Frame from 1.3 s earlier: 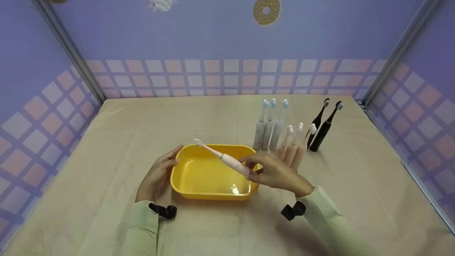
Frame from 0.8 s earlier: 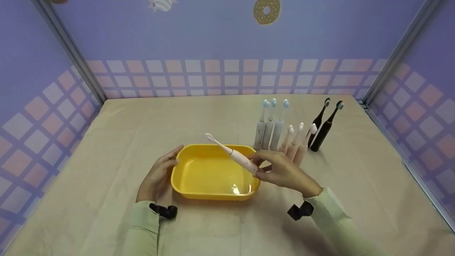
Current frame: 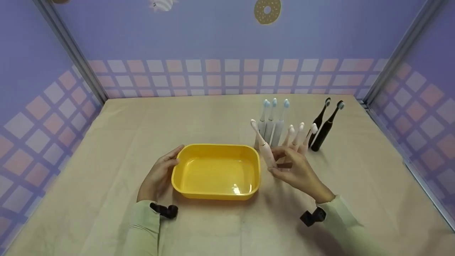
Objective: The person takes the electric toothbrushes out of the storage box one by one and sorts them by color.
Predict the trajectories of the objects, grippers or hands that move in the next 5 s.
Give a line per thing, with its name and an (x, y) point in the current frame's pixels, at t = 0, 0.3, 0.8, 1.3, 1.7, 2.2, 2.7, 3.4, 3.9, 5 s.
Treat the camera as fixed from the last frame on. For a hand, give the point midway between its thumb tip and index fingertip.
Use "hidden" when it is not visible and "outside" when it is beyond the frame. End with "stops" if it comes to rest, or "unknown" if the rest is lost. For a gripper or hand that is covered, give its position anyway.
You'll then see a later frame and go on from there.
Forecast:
pink electric toothbrush: (265, 149) (276, 147) (296, 146) (311, 145) (315, 147) (316, 147) (316, 149) stops
right hand: (267, 159) (276, 159) (291, 155) (303, 154) (307, 155) (308, 155) (308, 157) (307, 157) stops

